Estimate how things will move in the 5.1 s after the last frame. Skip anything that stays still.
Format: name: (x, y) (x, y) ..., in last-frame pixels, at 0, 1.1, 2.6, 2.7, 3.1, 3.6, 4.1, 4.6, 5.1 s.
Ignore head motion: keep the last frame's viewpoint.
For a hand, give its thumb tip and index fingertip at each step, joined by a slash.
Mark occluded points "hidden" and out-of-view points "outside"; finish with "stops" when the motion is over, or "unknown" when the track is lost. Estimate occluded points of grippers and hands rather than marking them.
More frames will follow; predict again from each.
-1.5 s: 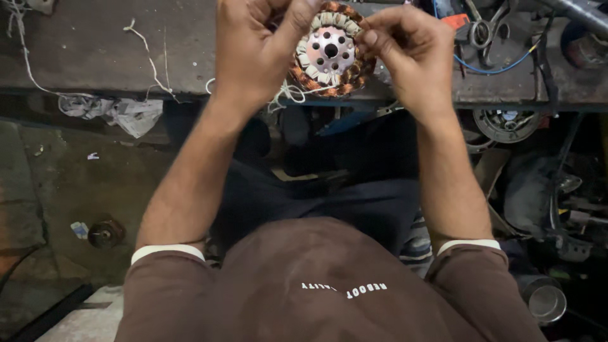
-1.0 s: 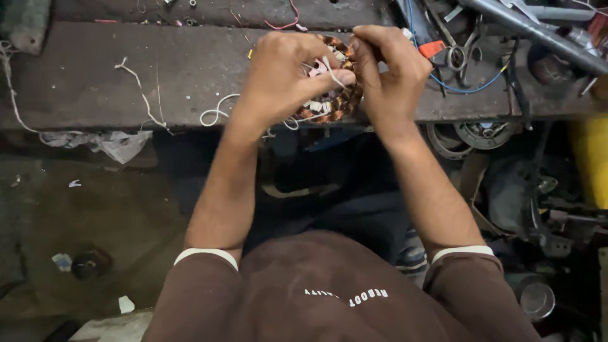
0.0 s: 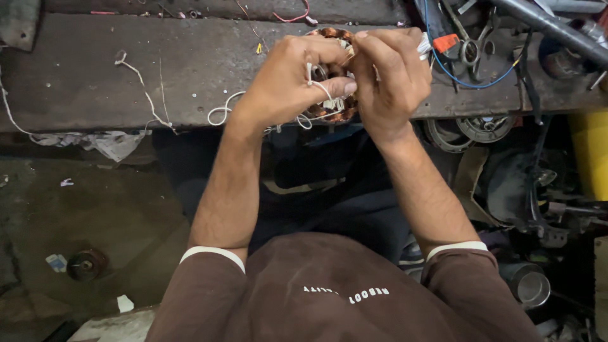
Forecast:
round copper-wound fan stator: (323, 75) (341, 72) stops
thin copper wire needle: hidden (370, 91) (361, 54) (362, 52) hidden hidden hidden hidden hidden
left hand: (353, 91)/(347, 68) (358, 77)/(356, 64) (340, 87)/(345, 60) (340, 86)/(344, 58) (339, 83)/(338, 51) (326, 67)/(344, 37) (329, 68)/(340, 47) (334, 67)/(340, 46) (341, 83)/(335, 77)
right hand: (355, 39)/(362, 36) (367, 70)/(370, 61) (357, 71)/(361, 53) (355, 72)/(359, 52) (362, 87)/(357, 79) (356, 89)/(345, 68) (354, 91)/(352, 82) (346, 83)/(350, 75) (350, 94)/(350, 83)

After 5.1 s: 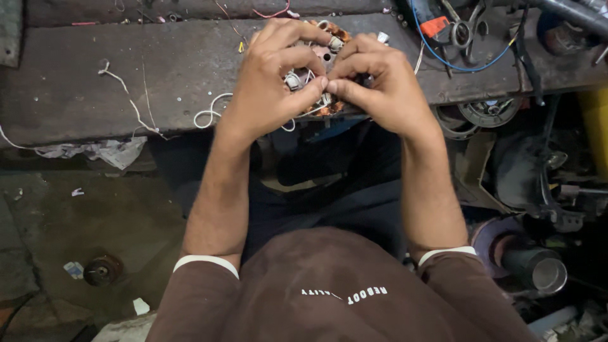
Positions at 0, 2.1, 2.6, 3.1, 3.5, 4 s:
round copper-wound fan stator: (320, 68) (322, 81) stops
long white binding string: (213, 112) (411, 193) (384, 126) (419, 133) (454, 170) (459, 171)
left hand: (321, 80)/(315, 74) outside (572, 174)/(571, 103) (491, 49)/(503, 47) (353, 85)/(369, 78) (361, 121)/(367, 110)
right hand: (332, 90)/(331, 79) (387, 167)/(393, 155) (407, 140)/(399, 145) (473, 173)/(465, 175) (559, 247)/(555, 247) (556, 230)/(551, 227)

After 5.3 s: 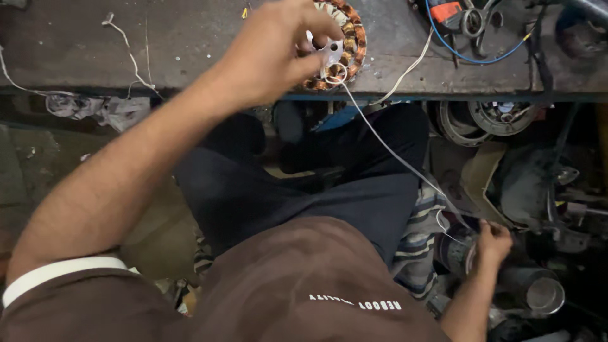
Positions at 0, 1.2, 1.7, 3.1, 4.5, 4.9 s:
round copper-wound fan stator: (320, 44) (315, 43) (314, 44) (306, 41) (310, 40) (314, 43)
long white binding string: (404, 163) (354, 125) (350, 126) (337, 121) (338, 128) (336, 133)
left hand: (323, 59)/(333, 41) (315, 73)/(310, 68) (324, 72)/(313, 64) (295, 66)/(291, 62) (317, 85)/(312, 71) (326, 92)/(325, 73)
right hand: (483, 211)/(490, 213) (367, 154)/(356, 159) (365, 146)/(353, 152) (365, 146)/(365, 167) (369, 151)/(360, 171) (370, 148)/(362, 169)

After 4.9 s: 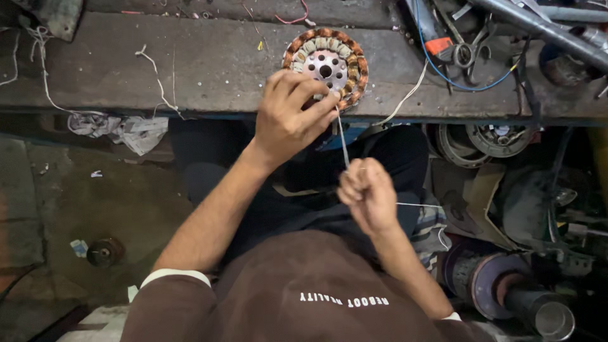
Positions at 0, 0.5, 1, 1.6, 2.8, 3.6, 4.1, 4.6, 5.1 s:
long white binding string: (345, 150) (382, 168) (384, 180) (375, 177) (398, 174) (374, 185) (365, 184) (328, 161) (372, 179)
left hand: (336, 113)/(335, 97) (363, 179)/(368, 143) (358, 187)/(382, 146) (326, 99)/(317, 87) (325, 95)/(320, 88) (386, 241)/(393, 224) (337, 112)/(336, 97) (395, 209)/(388, 185) (347, 152)/(353, 128)
right hand: (377, 164)/(369, 183) (388, 187)/(384, 192) (449, 180)/(440, 186) (439, 175)/(434, 182) (563, 215)/(531, 228) (460, 208)/(442, 206) (420, 200)/(411, 202) (387, 194)/(389, 190) (434, 172)/(422, 179)

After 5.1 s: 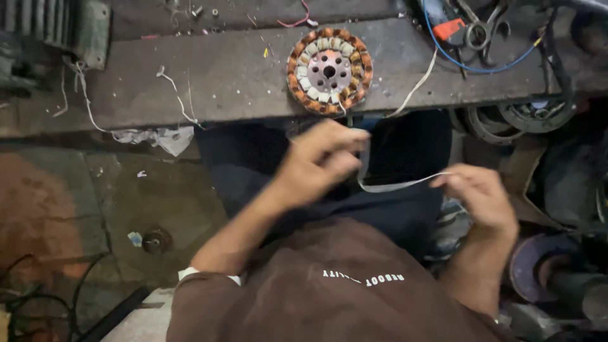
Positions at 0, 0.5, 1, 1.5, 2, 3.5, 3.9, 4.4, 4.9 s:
long white binding string: (380, 187) (368, 157) (383, 147) (279, 111) (337, 141) (298, 109) (293, 107) (353, 125) (347, 111)
left hand: (350, 165)/(356, 140) (308, 141)/(309, 161) (379, 145)/(371, 157) (262, 71)/(267, 80) (349, 148)/(343, 113) (300, 105)/(307, 89) (280, 98)/(295, 78) (339, 130)/(344, 115) (339, 124)/(340, 114)
right hand: (448, 177)/(436, 184) (446, 171)/(441, 170) (407, 151)/(404, 146) (419, 111)/(409, 101) (371, 134)/(373, 109) (345, 85)/(350, 73) (336, 88)/(346, 81) (341, 83)/(348, 76) (345, 92)/(348, 85)

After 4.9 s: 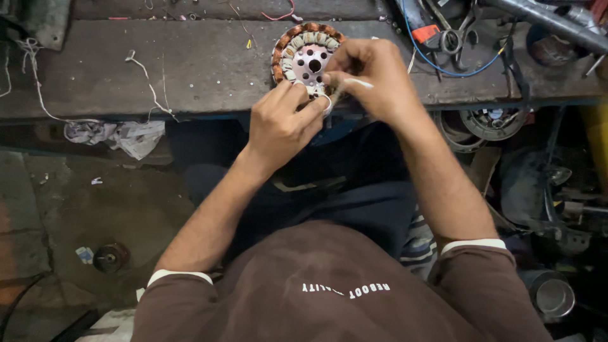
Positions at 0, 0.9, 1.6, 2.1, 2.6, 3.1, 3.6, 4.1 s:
long white binding string: (333, 98) (310, 109) (297, 104) (298, 105) (208, 88) (284, 114) (285, 112) (237, 79)
left hand: (324, 112)/(325, 102) (312, 113)/(318, 99) (311, 112)/(315, 100) (309, 114)/(314, 101) (230, 73)/(215, 37) (312, 79)/(316, 71) (312, 76)/(312, 69) (109, 60)/(113, 63)
right hand: (329, 80)/(332, 72) (340, 68)/(331, 51) (322, 77)/(327, 68) (323, 74)/(330, 66) (329, 88)/(332, 79) (338, 90)/(331, 73) (330, 114)/(333, 107) (414, 184)/(411, 183)

